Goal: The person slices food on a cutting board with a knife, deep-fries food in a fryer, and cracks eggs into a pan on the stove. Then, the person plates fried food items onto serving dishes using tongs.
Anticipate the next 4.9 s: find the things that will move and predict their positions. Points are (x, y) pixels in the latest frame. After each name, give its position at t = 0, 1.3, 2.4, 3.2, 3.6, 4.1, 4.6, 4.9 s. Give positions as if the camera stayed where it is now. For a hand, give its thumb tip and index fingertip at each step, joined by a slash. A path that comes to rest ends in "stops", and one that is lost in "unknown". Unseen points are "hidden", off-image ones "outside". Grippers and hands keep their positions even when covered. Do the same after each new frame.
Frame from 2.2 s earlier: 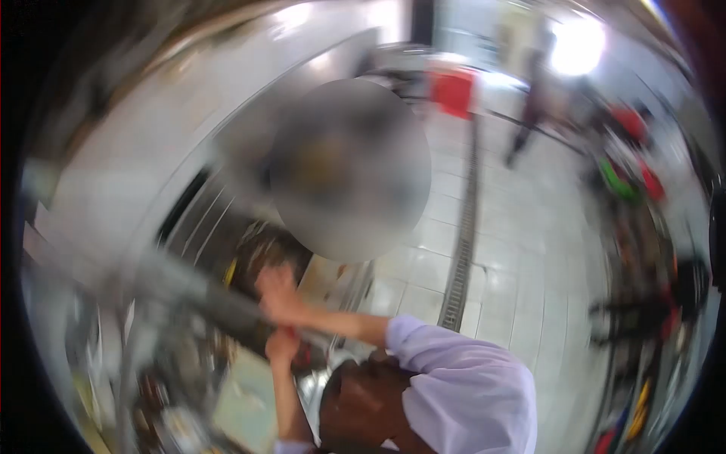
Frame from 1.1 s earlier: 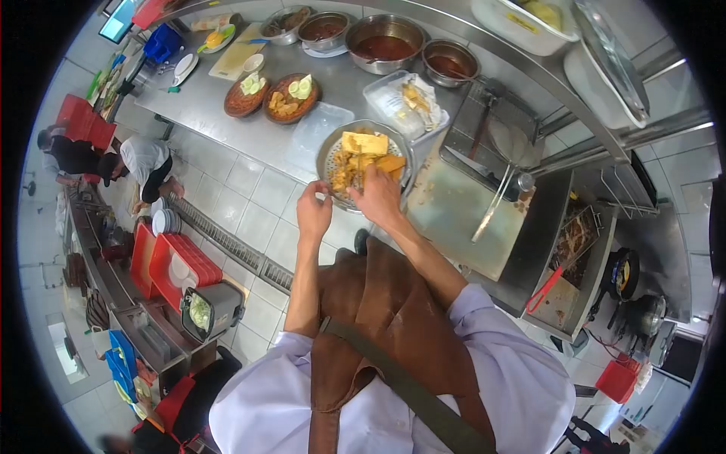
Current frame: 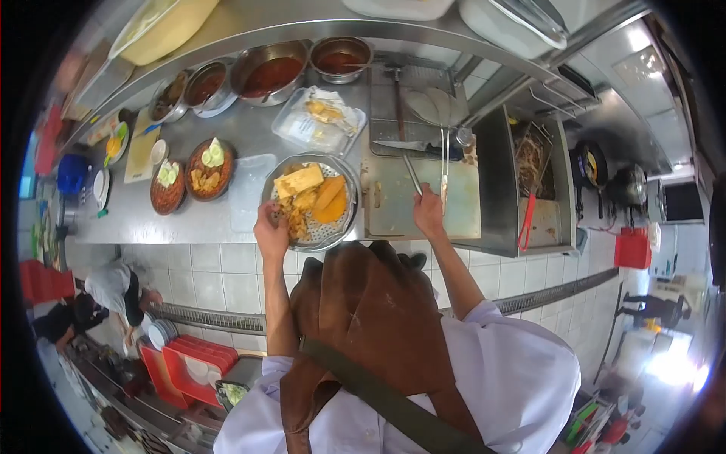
left hand: (281, 219)/(273, 202) (343, 208)/(343, 188) (342, 215)/(340, 196) (341, 215)/(341, 196) (340, 214)/(341, 196) (335, 215)/(334, 196) stops

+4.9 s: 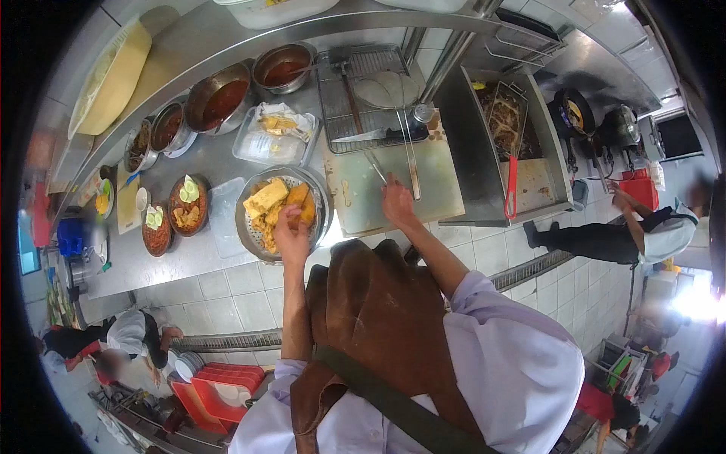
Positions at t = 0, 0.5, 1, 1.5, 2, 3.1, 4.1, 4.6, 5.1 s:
short metal tongs: (378, 168) (337, 184) (269, 216) (262, 206) (272, 205) (262, 193) (187, 220) stops
small fried food piece: hidden hidden hidden hidden hidden (244, 222) (173, 217) (175, 211) (172, 220)
left hand: (300, 222)/(294, 206) (238, 249)/(227, 236) (245, 251)/(231, 239) (245, 253)/(232, 240) (246, 227)/(230, 217) (248, 224)/(231, 212) (175, 219)/(169, 206) (174, 219)/(176, 213) (175, 229)/(170, 216)
right hand: (383, 188)/(390, 176) (344, 197)/(346, 179) (280, 226)/(276, 218) (280, 210)/(276, 202) (287, 213)/(281, 212) (273, 200)/(268, 187) (197, 223)/(203, 216) (203, 229)/(206, 222) (203, 226)/(204, 218)

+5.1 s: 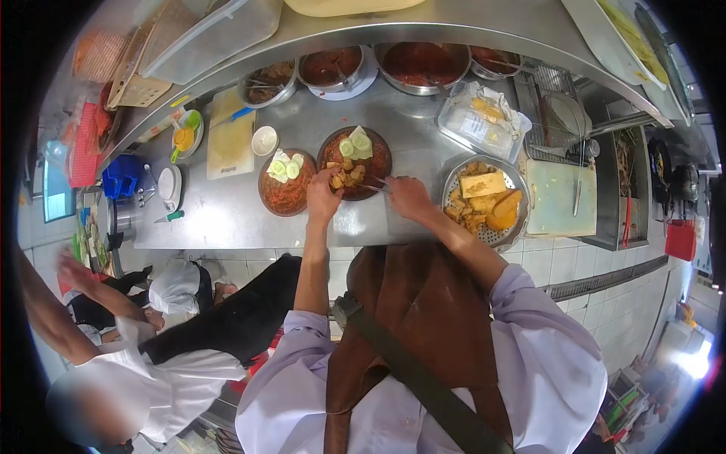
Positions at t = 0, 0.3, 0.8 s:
short metal tongs: (373, 184) (374, 182) (360, 171)
left hand: (339, 189)/(337, 172) (337, 191)/(331, 174) (330, 184)/(321, 173)
right hand: (392, 195)/(392, 186) (394, 195)/(392, 182) (381, 175)/(370, 164)

